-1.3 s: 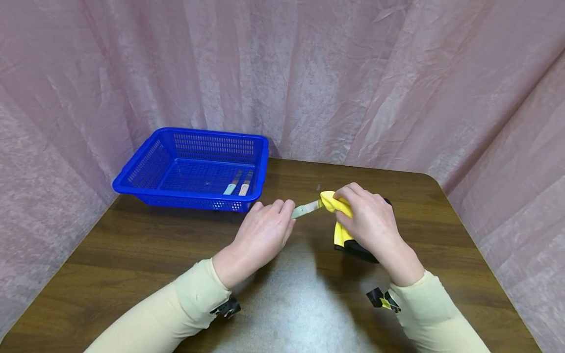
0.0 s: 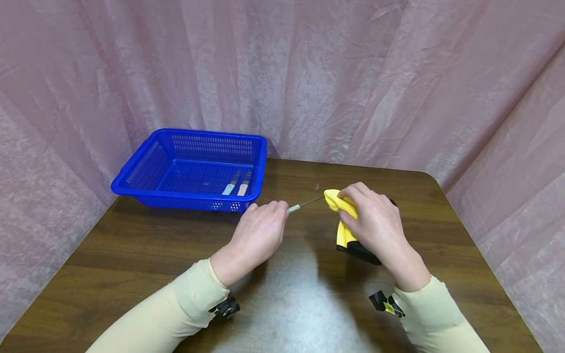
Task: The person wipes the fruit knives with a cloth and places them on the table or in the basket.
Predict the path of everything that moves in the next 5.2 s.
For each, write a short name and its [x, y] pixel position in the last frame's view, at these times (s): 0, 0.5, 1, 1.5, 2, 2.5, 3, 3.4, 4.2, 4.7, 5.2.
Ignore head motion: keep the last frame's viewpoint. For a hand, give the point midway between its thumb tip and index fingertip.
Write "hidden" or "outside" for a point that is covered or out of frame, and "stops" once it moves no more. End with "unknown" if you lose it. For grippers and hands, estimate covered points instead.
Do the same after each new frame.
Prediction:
yellow and black cloth: [349, 224] [343, 224] [334, 226] [329, 226] [336, 223] [342, 220] [350, 219] [352, 219] [329, 224] [328, 225] [335, 222]
right hand: [338, 204] [332, 206] [320, 210] [316, 211] [323, 206] [331, 202] [339, 200] [341, 200] [315, 209] [314, 209] [322, 204]

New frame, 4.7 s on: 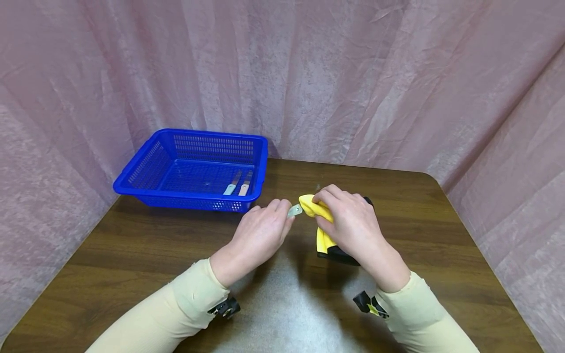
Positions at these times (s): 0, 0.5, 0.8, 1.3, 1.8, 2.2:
fruit knife with pale green handle: [296, 210] [294, 210] [294, 210] [292, 208] [283, 202] [268, 191]
yellow and black cloth: [328, 226] [335, 222] [340, 220] [349, 217] [349, 218] [339, 220]
left hand: [289, 216] [286, 217] [285, 216] [284, 214] [274, 206] [258, 197]
right hand: [315, 210] [323, 205] [329, 202] [338, 199] [337, 200] [328, 200]

